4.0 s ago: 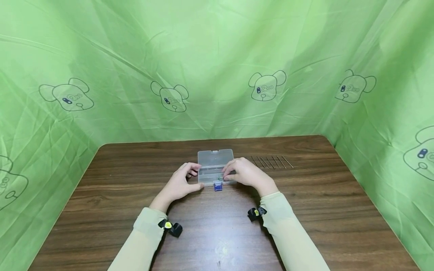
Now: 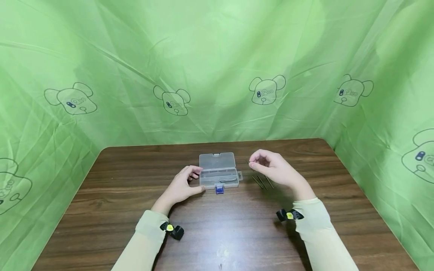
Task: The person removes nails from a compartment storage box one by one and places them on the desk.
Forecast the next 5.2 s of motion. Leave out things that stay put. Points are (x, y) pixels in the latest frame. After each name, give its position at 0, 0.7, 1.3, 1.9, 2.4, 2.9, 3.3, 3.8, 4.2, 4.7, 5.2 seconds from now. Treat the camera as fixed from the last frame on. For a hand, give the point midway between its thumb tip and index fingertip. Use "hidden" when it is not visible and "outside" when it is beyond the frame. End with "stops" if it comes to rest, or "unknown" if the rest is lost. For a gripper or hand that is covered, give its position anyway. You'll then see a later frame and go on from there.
thin metal nail: (250, 163) (276, 169) (274, 178) (274, 180) stops
right hand: (251, 166) (276, 173) (276, 180) (276, 182) (276, 181) (275, 178) (258, 170) (234, 166) (227, 175) (226, 181) (226, 182)

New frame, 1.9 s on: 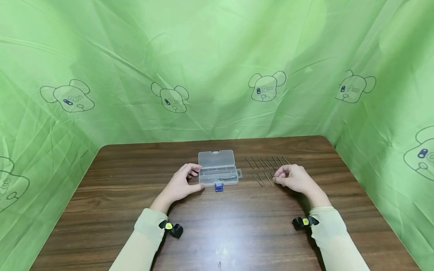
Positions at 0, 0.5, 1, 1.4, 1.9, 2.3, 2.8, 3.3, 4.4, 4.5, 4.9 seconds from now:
right hand: (275, 180) (276, 179) (275, 176) (257, 168) (233, 164) (226, 173) (225, 179) (225, 180) stops

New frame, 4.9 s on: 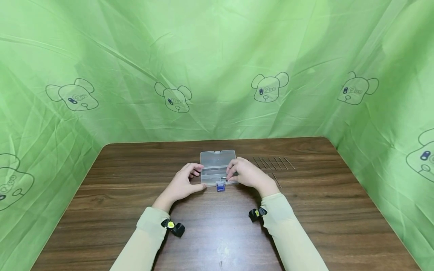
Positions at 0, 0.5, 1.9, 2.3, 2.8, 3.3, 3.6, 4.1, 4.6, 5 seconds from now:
thin metal nail: hidden (226, 178) (229, 167) (239, 162) (264, 163) (280, 168) (282, 171) (284, 175) stops
right hand: (227, 182) (227, 182) (229, 169) (240, 165) (265, 166) (281, 170) (283, 172) (285, 175) stops

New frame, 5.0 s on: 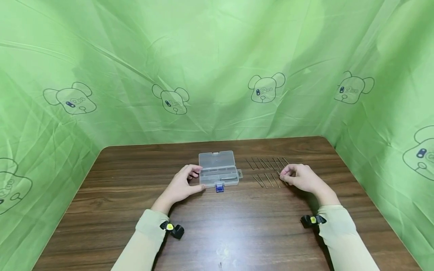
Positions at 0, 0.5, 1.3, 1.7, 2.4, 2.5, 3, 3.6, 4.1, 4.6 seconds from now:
right hand: (281, 177) (281, 178) (281, 180) (281, 179) (273, 173) (270, 171) (241, 167) (228, 175) (227, 180) (226, 181)

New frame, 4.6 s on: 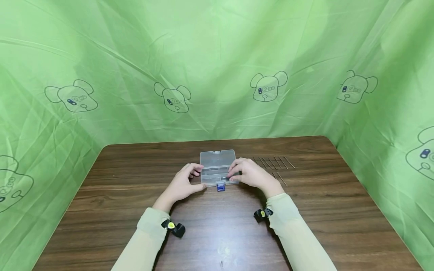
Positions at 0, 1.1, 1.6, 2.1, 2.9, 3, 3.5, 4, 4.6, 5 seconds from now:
thin metal nail: hidden hidden hidden (227, 178) (227, 177) (227, 176) (228, 174) (232, 165) (263, 157) (280, 163)
right hand: (228, 180) (229, 181) (228, 182) (227, 181) (226, 178) (227, 177) (228, 175) (233, 167) (264, 158) (282, 164)

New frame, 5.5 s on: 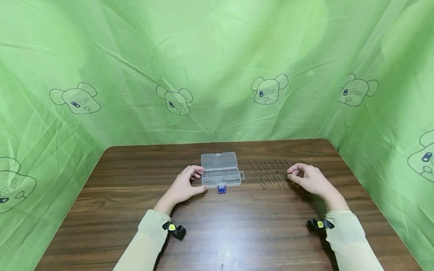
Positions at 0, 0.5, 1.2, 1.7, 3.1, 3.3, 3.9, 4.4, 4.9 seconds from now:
right hand: (289, 175) (289, 180) (289, 180) (289, 181) (244, 164) (235, 167) (231, 178) (230, 182) (230, 182)

